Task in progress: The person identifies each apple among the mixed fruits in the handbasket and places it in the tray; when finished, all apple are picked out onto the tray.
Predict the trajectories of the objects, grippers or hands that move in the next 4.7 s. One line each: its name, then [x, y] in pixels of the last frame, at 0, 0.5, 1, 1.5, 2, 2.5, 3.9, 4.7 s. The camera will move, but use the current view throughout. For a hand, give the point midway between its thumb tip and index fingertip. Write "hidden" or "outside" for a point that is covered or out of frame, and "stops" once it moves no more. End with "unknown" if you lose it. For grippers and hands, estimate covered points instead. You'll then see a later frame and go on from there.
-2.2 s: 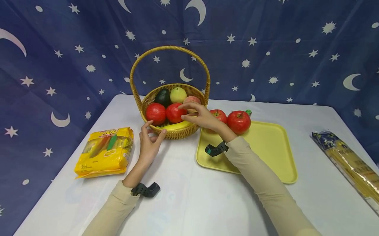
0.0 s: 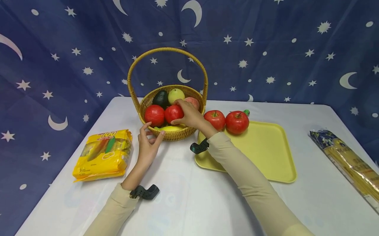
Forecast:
red apple: [174, 114] [174, 115] [174, 115] [174, 115] [175, 116] [176, 116] [179, 116] [183, 119]
right hand: [172, 113] [172, 114] [172, 112] [172, 114] [171, 114] [171, 115] [177, 112] [181, 113]

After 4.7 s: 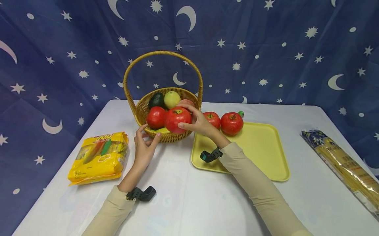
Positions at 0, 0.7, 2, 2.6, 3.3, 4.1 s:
red apple: [178, 121] [183, 122] [197, 128] [201, 132] [206, 135] [207, 140]
right hand: [177, 115] [182, 116] [196, 125] [200, 129] [204, 132] [205, 137]

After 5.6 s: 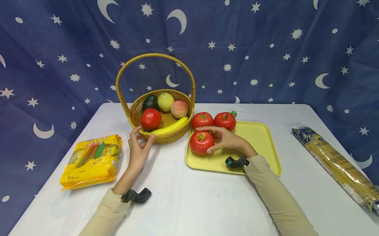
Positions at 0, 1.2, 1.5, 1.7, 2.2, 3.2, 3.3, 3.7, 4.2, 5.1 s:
right hand: [201, 140] [208, 131] [209, 130] [208, 128] [199, 124] [176, 129] [174, 130] [162, 132] [157, 126] [148, 118]

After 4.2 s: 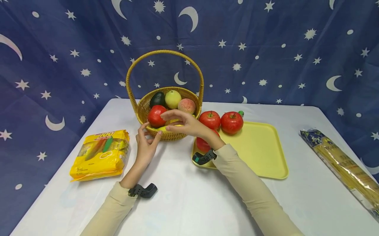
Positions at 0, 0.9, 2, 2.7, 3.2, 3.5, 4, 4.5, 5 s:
red apple: [158, 116] [158, 116] [158, 117] [162, 116] stops
right hand: [165, 122] [156, 115] [157, 113] [161, 111] [163, 114] [163, 114] [164, 114] [165, 114] [162, 112]

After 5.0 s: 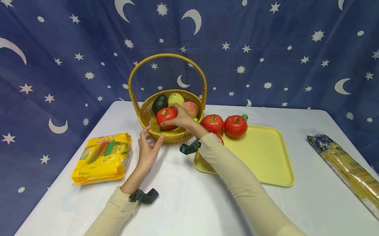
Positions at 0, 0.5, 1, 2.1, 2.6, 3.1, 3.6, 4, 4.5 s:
red apple: [167, 118] [165, 119] [165, 117] [168, 121] [169, 121] [172, 121] [174, 121] [176, 122] [180, 122]
right hand: [164, 115] [162, 116] [160, 115] [164, 116] [165, 118] [168, 117] [172, 117] [173, 119] [178, 118]

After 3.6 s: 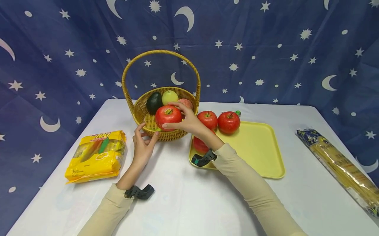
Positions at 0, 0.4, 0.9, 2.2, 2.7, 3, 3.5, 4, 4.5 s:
red apple: [169, 118] [170, 119] [174, 119] [198, 113] [206, 116] [213, 116] [221, 120] [225, 125] [228, 127]
right hand: [166, 114] [168, 116] [172, 115] [197, 109] [205, 111] [212, 111] [219, 116] [224, 121] [226, 125]

